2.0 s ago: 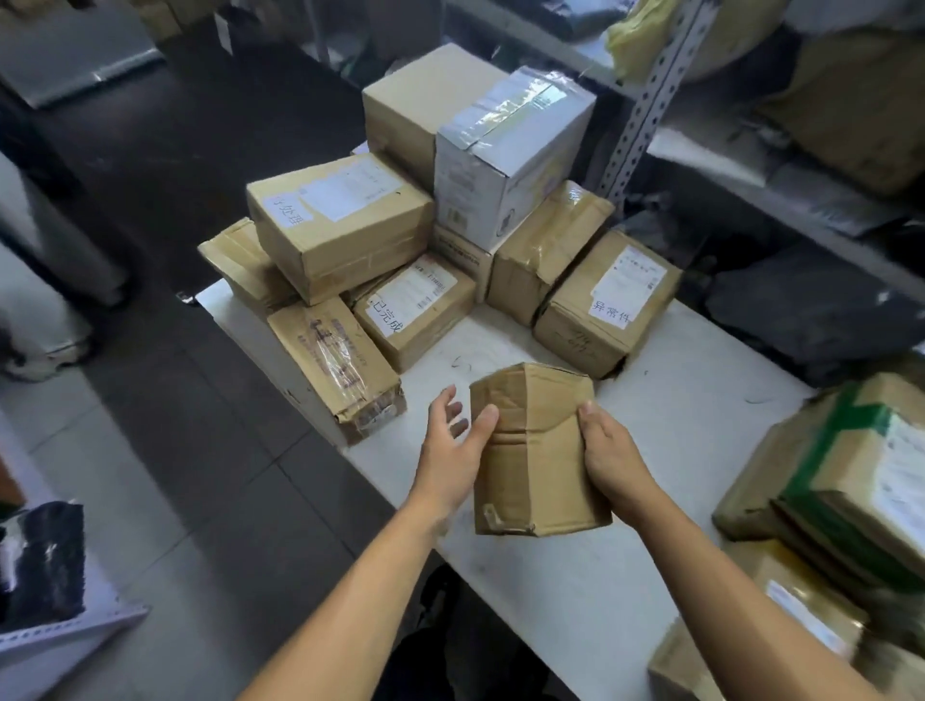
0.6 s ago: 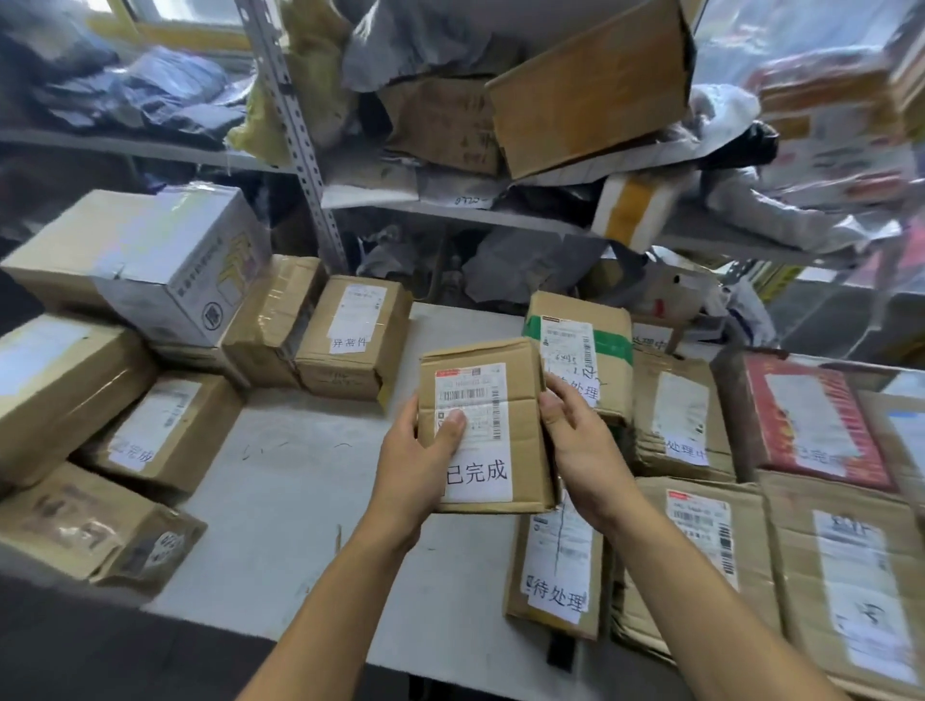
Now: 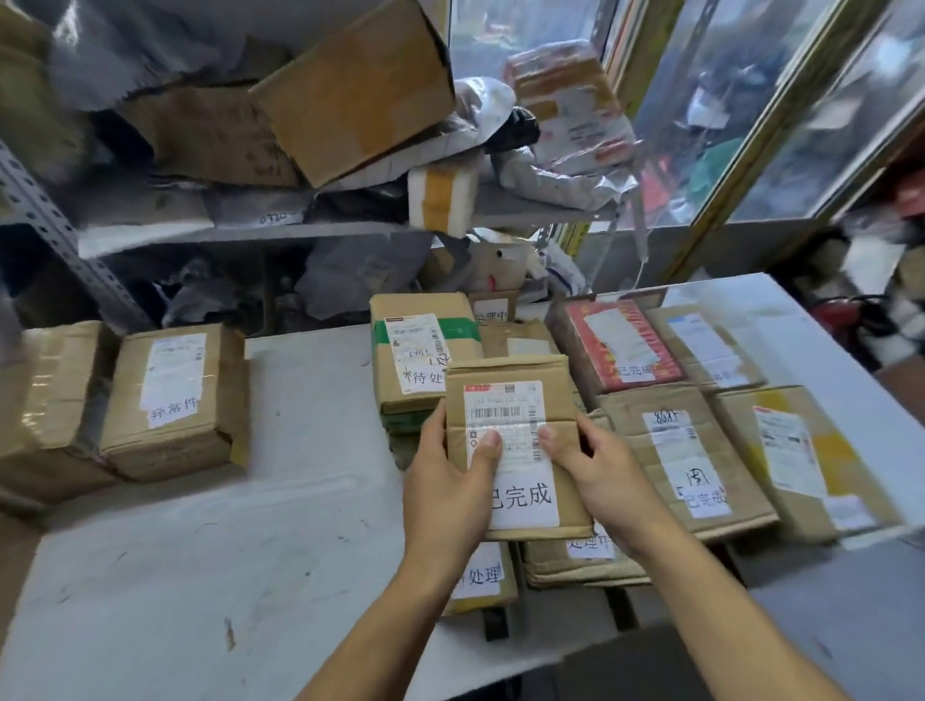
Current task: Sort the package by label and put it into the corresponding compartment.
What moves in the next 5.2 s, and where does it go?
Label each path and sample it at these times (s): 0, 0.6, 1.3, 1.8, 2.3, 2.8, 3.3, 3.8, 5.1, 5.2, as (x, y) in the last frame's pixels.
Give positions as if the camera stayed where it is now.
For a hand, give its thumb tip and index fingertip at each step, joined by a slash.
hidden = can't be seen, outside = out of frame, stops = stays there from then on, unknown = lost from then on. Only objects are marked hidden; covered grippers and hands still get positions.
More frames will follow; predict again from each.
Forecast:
small brown box labeled 已完成: (516, 448) (684, 402) (624, 322) (623, 324) (635, 321) stops
brown box labeled 异常件: (176, 397) (176, 397) (176, 397) (176, 397) (176, 397) (176, 397) (176, 397) (176, 397) (237, 401) (260, 391)
left hand: (492, 430)/(462, 395) (676, 387)/(673, 359) (626, 311)/(614, 315) (625, 312)/(606, 314) (608, 299)/(595, 296) (395, 333)/(389, 322) (46, 464)/(50, 452) (125, 465)/(93, 456) (163, 439)/(164, 428) (186, 431)/(190, 416)
right hand: (535, 426)/(532, 407) (716, 383)/(703, 390) (650, 298)/(647, 316) (653, 297)/(651, 314) (675, 276)/(663, 281) (444, 318)/(434, 293) (139, 438)/(146, 410) (188, 397)/(245, 384) (277, 411)/(287, 417) (302, 398)/(313, 402)

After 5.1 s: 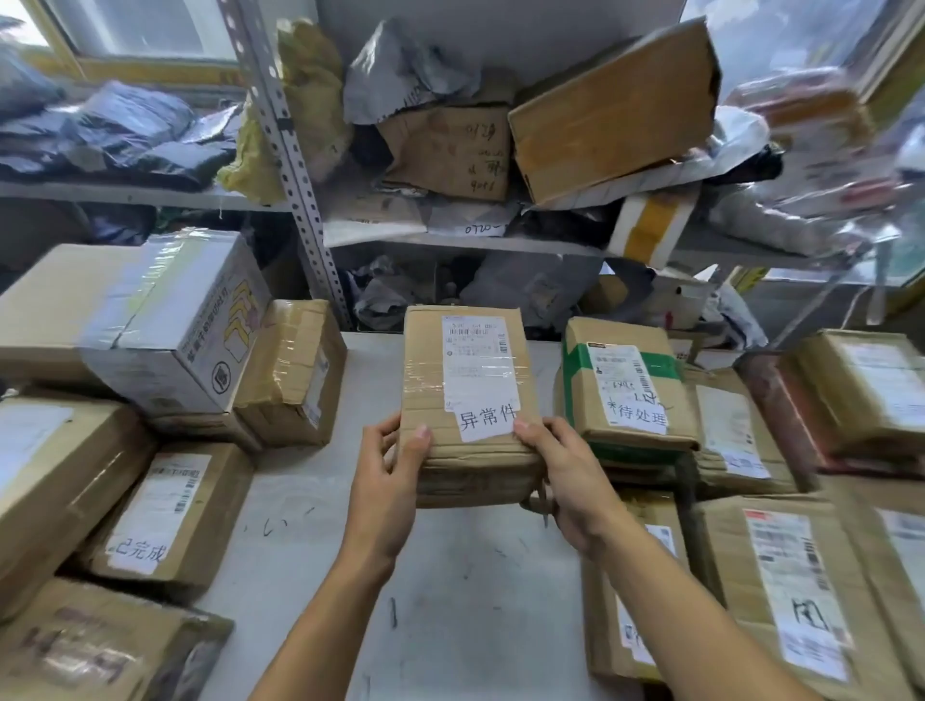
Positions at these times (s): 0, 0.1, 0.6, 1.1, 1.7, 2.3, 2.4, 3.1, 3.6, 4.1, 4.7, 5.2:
brown box labeled 异常件: (468, 400) (498, 396) (722, 398) outside outside outside outside outside stops
creased brown box labeled 待处理: (291, 371) (291, 371) (291, 371) (291, 371) (291, 371) (291, 371) (291, 371) (291, 371) (291, 371) (291, 371) (293, 354) (317, 364)
left hand: (423, 425)/(411, 413) (458, 425)/(443, 408) (753, 443)/(688, 410) outside outside outside outside (921, 353)/(885, 325) (464, 341)/(456, 323) (291, 392)/(259, 363) (313, 396)/(278, 357) (348, 403)/(310, 352)
right hand: (511, 419)/(510, 426) (553, 414)/(546, 418) (834, 440)/(847, 458) outside outside outside outside outside (526, 351)/(525, 315) (325, 402)/(336, 386) (371, 407)/(381, 392) (367, 403)/(379, 391)

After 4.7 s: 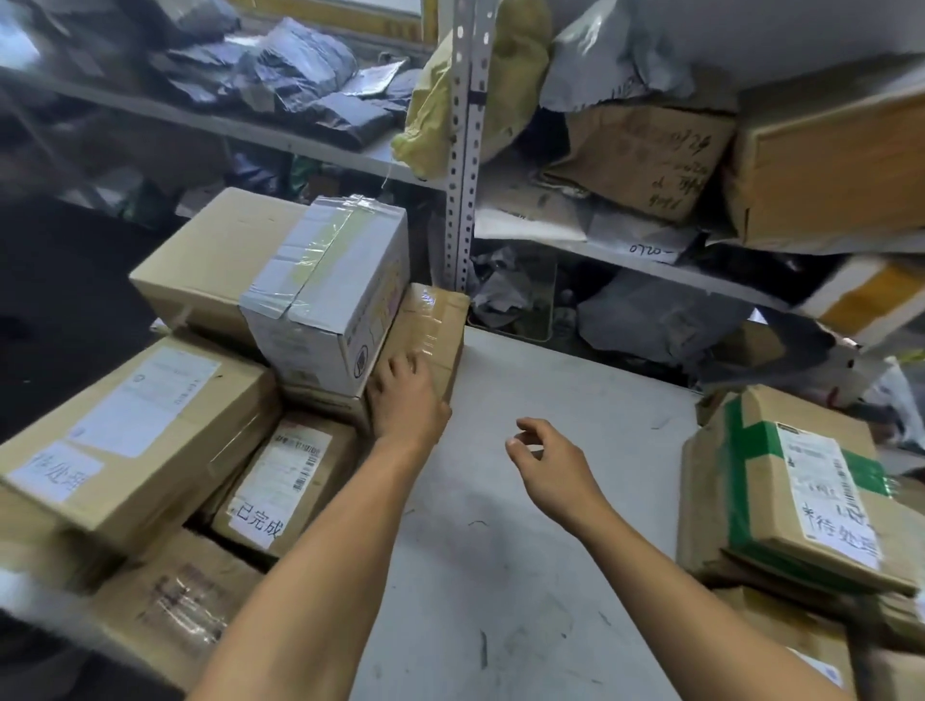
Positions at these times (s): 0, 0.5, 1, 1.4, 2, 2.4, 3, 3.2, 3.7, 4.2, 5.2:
creased brown box labeled 待处理: (423, 347) (446, 363) (473, 387) (535, 404) (727, 435) outside outside outside outside outside (835, 632)
left hand: (442, 400)/(415, 351) (477, 417)/(450, 354) (469, 407)/(423, 362) (516, 420)/(476, 382) (695, 472)/(681, 446) outside outside outside outside outside (833, 676)/(762, 579)
right hand: (511, 435)/(517, 416) (501, 425)/(508, 411) (530, 423)/(533, 424) (573, 431)/(558, 426) (811, 504)/(784, 480) outside outside outside outside outside outside

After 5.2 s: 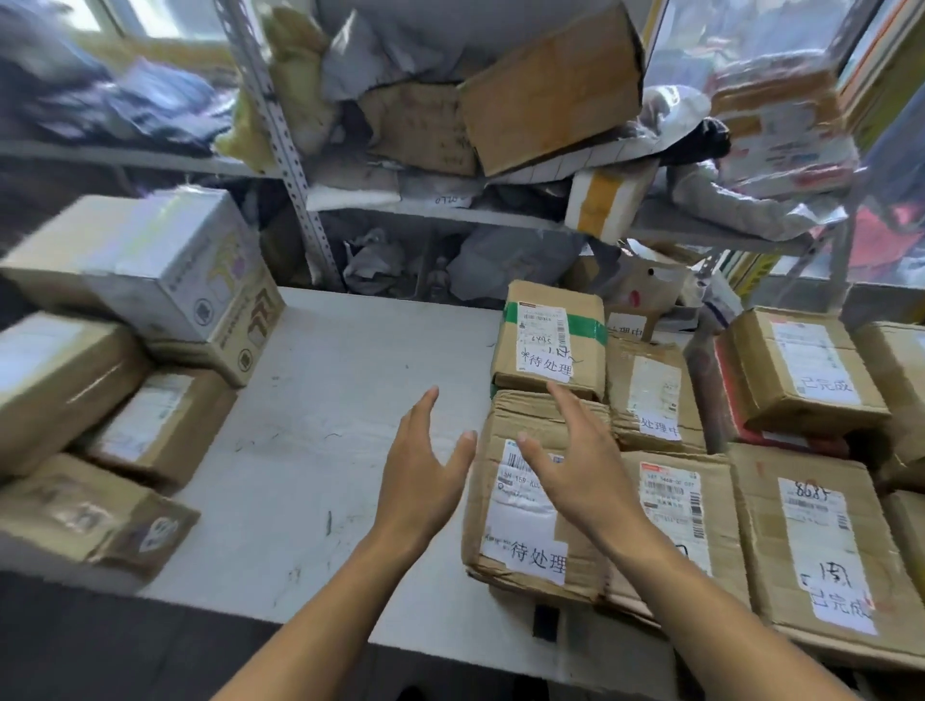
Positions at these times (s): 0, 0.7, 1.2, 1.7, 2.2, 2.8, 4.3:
white printed box labeled 异常件: (173, 260) (173, 260) (193, 244) (237, 263) (379, 288) (475, 291) outside
left hand: (470, 428)/(434, 380) (150, 277)/(97, 258) (207, 280)/(143, 244) (153, 236)/(155, 234) (302, 307)/(328, 314) (447, 313)/(439, 282) outside
right hand: (516, 431)/(547, 375) (220, 320)/(248, 281) (208, 314)/(239, 287) (274, 274)/(300, 279) (412, 284)/(417, 294) (502, 317)/(496, 304) outside

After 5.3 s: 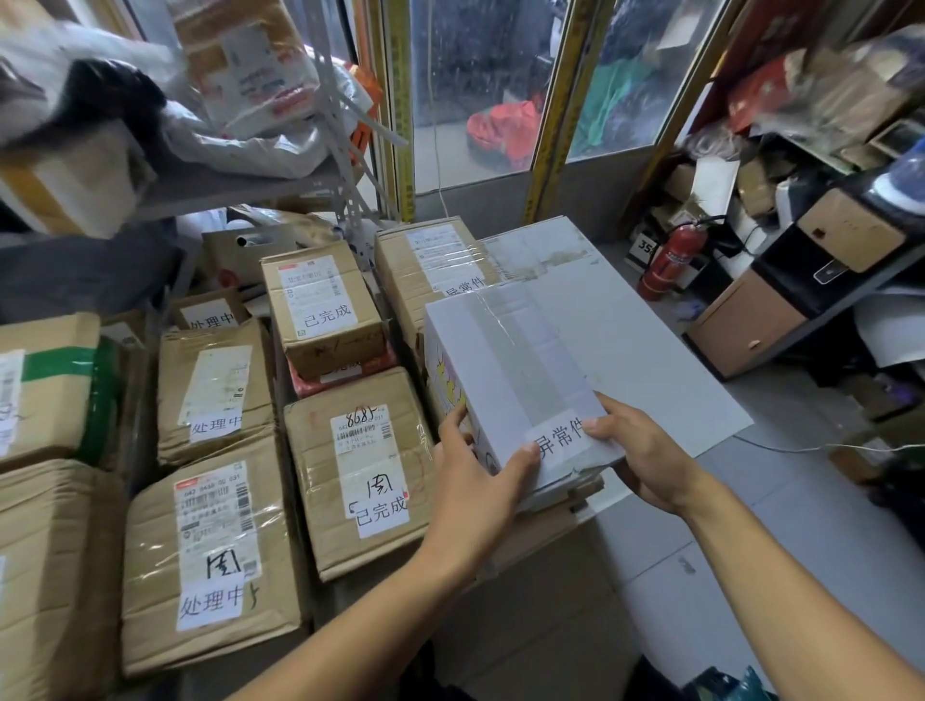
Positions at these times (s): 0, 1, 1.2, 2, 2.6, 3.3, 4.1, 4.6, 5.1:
small worn brown box labeled 已完成: outside outside outside outside outside outside outside outside (207, 453)
left hand: (537, 446)/(469, 396) (286, 336)/(244, 277) (67, 340)/(9, 274) outside outside outside outside outside (195, 464)/(195, 427)
right hand: (582, 422)/(554, 402) (348, 329)/(362, 252) (138, 343)/(149, 254) outside outside outside outside outside (221, 491)/(276, 427)

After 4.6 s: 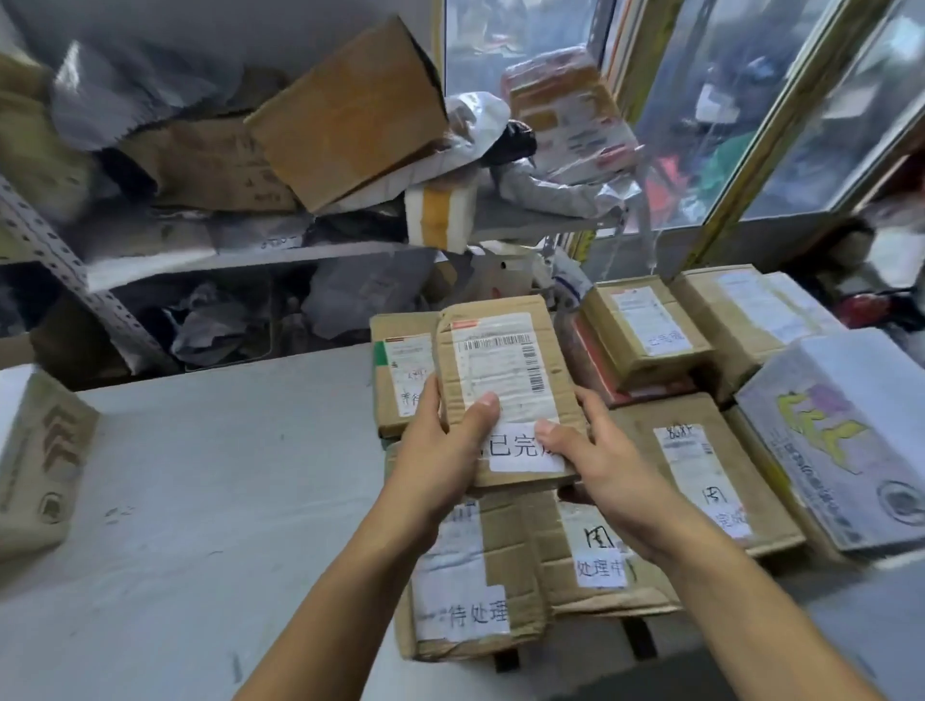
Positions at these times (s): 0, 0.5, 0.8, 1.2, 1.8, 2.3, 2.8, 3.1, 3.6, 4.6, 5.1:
small worn brown box labeled 已完成: (509, 393) (687, 436) (706, 436) (714, 421) (714, 422) (702, 428) stops
long brown box labeled 待处理: outside outside outside outside outside outside outside outside outside (35, 563) (324, 458)
left hand: (490, 398)/(478, 366) (679, 443)/(658, 413) (707, 444)/(687, 418) (725, 425)/(692, 407) (703, 408)/(635, 388) (445, 393)/(431, 373) outside outside outside outside (207, 580)/(209, 522)
right hand: (536, 423)/(543, 384) (731, 467)/(711, 425) (744, 465)/(727, 434) (748, 443)/(755, 418) (750, 434)/(768, 392) (488, 417)/(490, 361) outside outside outside outside (338, 556)/(309, 533)

